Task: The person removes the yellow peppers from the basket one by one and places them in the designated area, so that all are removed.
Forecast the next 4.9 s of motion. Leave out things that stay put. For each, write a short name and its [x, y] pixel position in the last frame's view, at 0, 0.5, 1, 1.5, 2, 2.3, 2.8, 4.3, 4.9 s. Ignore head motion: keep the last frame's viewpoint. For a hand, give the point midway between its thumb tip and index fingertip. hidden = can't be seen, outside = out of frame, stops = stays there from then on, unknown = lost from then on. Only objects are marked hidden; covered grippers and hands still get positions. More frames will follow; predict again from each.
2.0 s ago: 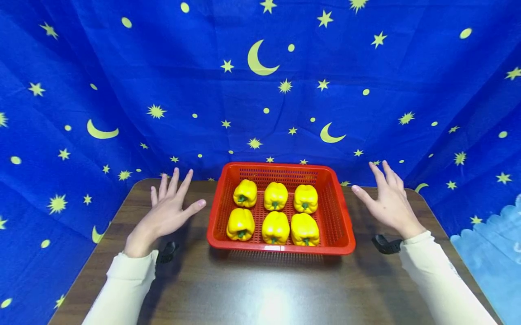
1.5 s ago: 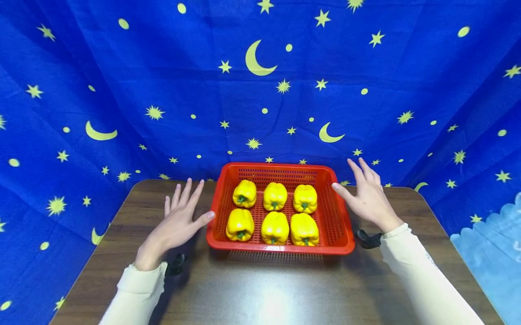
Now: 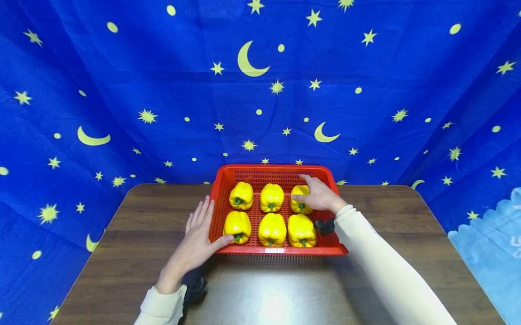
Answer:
yellow bell pepper: [301, 200] [300, 199] [300, 199] [300, 198] [300, 194] [302, 192] [308, 188] [336, 184] [346, 183]
right hand: [294, 186] [295, 192] [297, 196] [296, 194] [297, 190] [299, 188] [304, 185] [336, 181] [345, 181]

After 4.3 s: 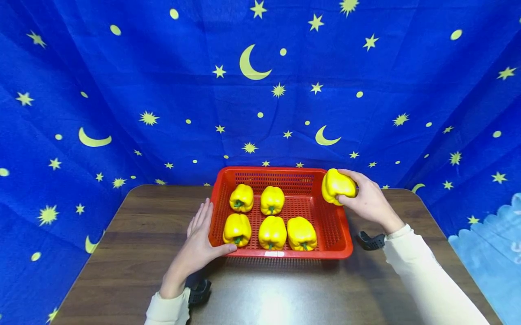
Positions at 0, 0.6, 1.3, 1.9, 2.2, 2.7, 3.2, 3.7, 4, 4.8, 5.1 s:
yellow bell pepper: [337, 187] [347, 187] [355, 186] [358, 193] [356, 196] [355, 200] [354, 202] stops
right hand: [337, 184] [346, 184] [355, 184] [357, 189] [357, 193] [354, 197] [352, 200] [352, 201] stops

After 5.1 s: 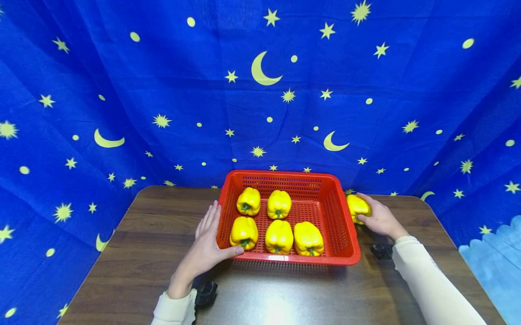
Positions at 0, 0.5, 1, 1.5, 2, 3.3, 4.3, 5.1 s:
right hand: [355, 205] [359, 200] [351, 189] [333, 185] [310, 186] [280, 197] [276, 201] [281, 195]

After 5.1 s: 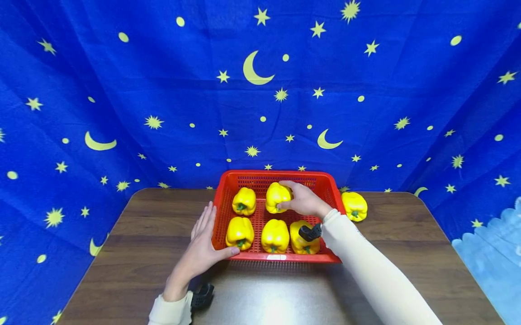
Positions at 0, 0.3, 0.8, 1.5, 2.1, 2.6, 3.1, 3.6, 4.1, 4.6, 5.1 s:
yellow bell pepper: [278, 198] [284, 195] [296, 194] [320, 195] [343, 195] [358, 197] [374, 196] [381, 196] [384, 198] [383, 204] [380, 207]
right hand: [276, 194] [282, 192] [294, 192] [320, 194] [343, 193] [359, 196] [374, 195] [382, 195] [385, 197] [384, 203] [379, 205]

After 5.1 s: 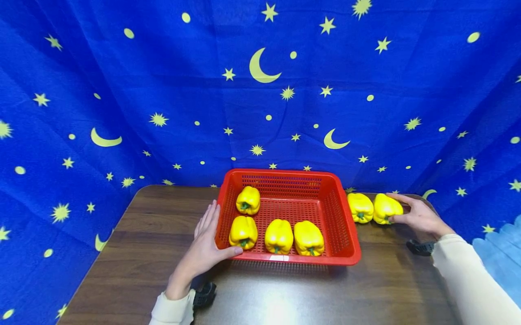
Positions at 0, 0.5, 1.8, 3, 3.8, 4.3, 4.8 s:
right hand: [386, 207] [385, 209] [382, 195] [309, 188] [279, 189] [264, 189] [253, 191]

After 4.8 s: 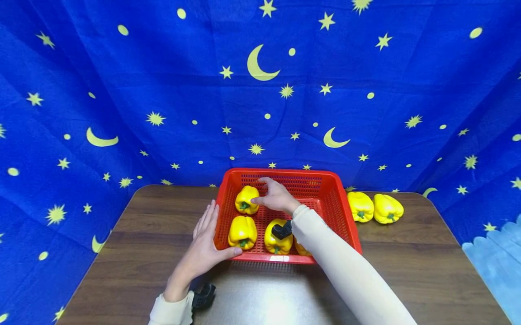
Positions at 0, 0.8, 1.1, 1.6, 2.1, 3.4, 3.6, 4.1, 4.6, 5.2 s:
yellow bell pepper: [247, 200] [247, 200] [246, 200] [247, 201] [248, 201] [261, 200] [263, 201] [272, 200] [287, 199] [309, 199]
right hand: [252, 191] [247, 196] [246, 197] [248, 197] [247, 198] [261, 195] [263, 197] [273, 196] [286, 196] [308, 196]

